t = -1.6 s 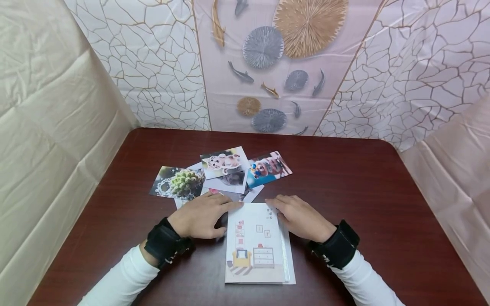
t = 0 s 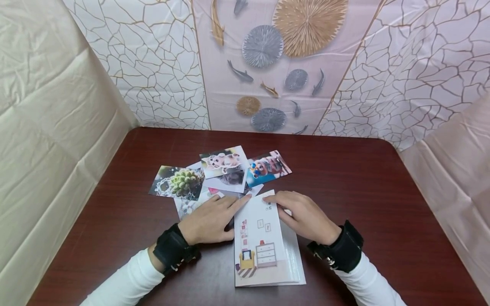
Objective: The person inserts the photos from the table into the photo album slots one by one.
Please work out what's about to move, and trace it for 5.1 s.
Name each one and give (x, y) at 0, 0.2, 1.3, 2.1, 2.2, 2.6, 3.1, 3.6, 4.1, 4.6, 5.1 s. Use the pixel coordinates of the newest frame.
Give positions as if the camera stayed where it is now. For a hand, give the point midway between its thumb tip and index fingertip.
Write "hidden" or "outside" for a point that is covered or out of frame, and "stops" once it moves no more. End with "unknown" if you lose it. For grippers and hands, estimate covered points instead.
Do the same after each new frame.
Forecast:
white photo album with illustrated cover: (266, 241) (264, 242) (258, 246) (244, 246) (243, 246) (242, 249) (243, 252) stops
left hand: (250, 211) (249, 206) (236, 193) (217, 200) (216, 202) (215, 209) (214, 215) (214, 220) (215, 220) (218, 200) (211, 174)
right hand: (273, 204) (269, 206) (264, 219) (266, 219) (266, 220) (267, 218) stops

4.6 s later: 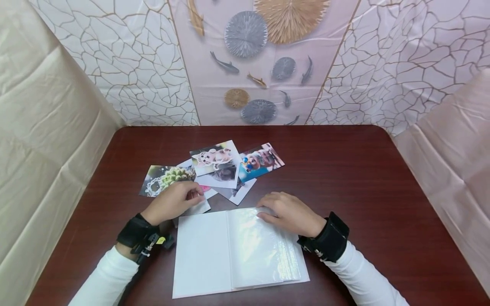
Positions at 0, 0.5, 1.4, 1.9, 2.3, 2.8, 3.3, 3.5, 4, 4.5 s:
photo of a pale kitten with raised paws: (214, 157) (214, 157) (215, 156) (214, 154) (213, 150) (207, 147) (213, 154) (217, 157) (219, 162) (219, 168)
left hand: (209, 198) (201, 172) (203, 158) (204, 157) (203, 155) (197, 147) (201, 156) (203, 158) (205, 161) (204, 163)

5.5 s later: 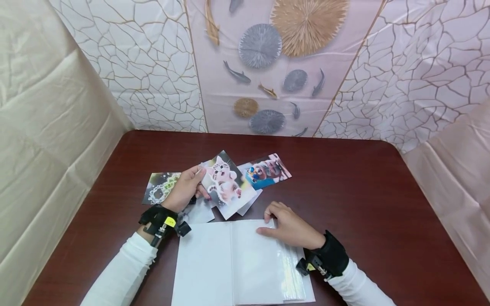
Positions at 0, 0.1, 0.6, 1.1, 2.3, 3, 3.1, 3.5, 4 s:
photo of a pale kitten with raised paws: (226, 183) (228, 183) (233, 183) (234, 182) (242, 182) (245, 185) (245, 185) (248, 185) (251, 186)
left hand: (213, 170) (215, 171) (221, 178) (221, 178) (230, 176) (235, 176) (236, 176) (238, 177) (240, 178)
right hand: (268, 226) (267, 226) (268, 221) (269, 215) (271, 213) (272, 212) (272, 211) (271, 208) (269, 206)

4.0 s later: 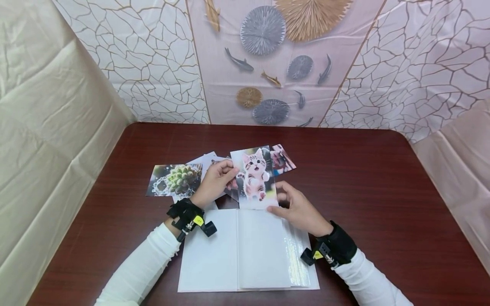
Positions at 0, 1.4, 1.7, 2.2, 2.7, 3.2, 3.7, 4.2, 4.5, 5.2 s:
photo of a pale kitten with raised paws: (254, 178) (254, 180) (253, 180) (254, 183) (254, 185) (255, 188) (256, 191) (256, 193) (256, 195) (256, 197)

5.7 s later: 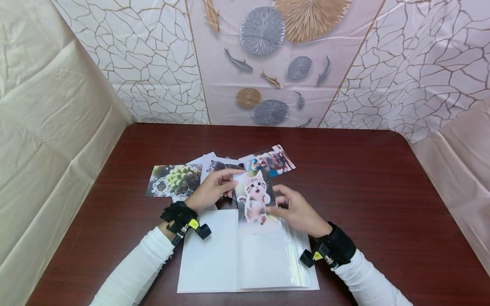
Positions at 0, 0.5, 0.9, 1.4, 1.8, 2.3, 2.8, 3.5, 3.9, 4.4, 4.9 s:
photo of a pale kitten with raised paws: (256, 202) (256, 203) (256, 206) (257, 210) (258, 211) (258, 213) (259, 217) (259, 222) (260, 226) (260, 229) (261, 233)
left hand: (246, 177) (247, 178) (248, 180) (249, 182) (249, 183) (250, 184) (252, 187) (253, 191) (254, 194) (254, 197) (256, 200)

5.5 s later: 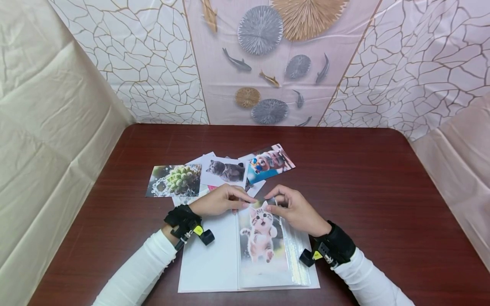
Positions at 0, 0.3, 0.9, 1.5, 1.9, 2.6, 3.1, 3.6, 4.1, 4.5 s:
photo of a pale kitten with raised paws: (262, 235) (263, 239) (262, 239) (263, 241) (262, 243) (261, 242) (256, 242) (245, 242) (230, 242) (217, 247)
left hand: (256, 203) (257, 205) (257, 203) (258, 205) (258, 203) (259, 203) (254, 207) (248, 203) (229, 200) (219, 202)

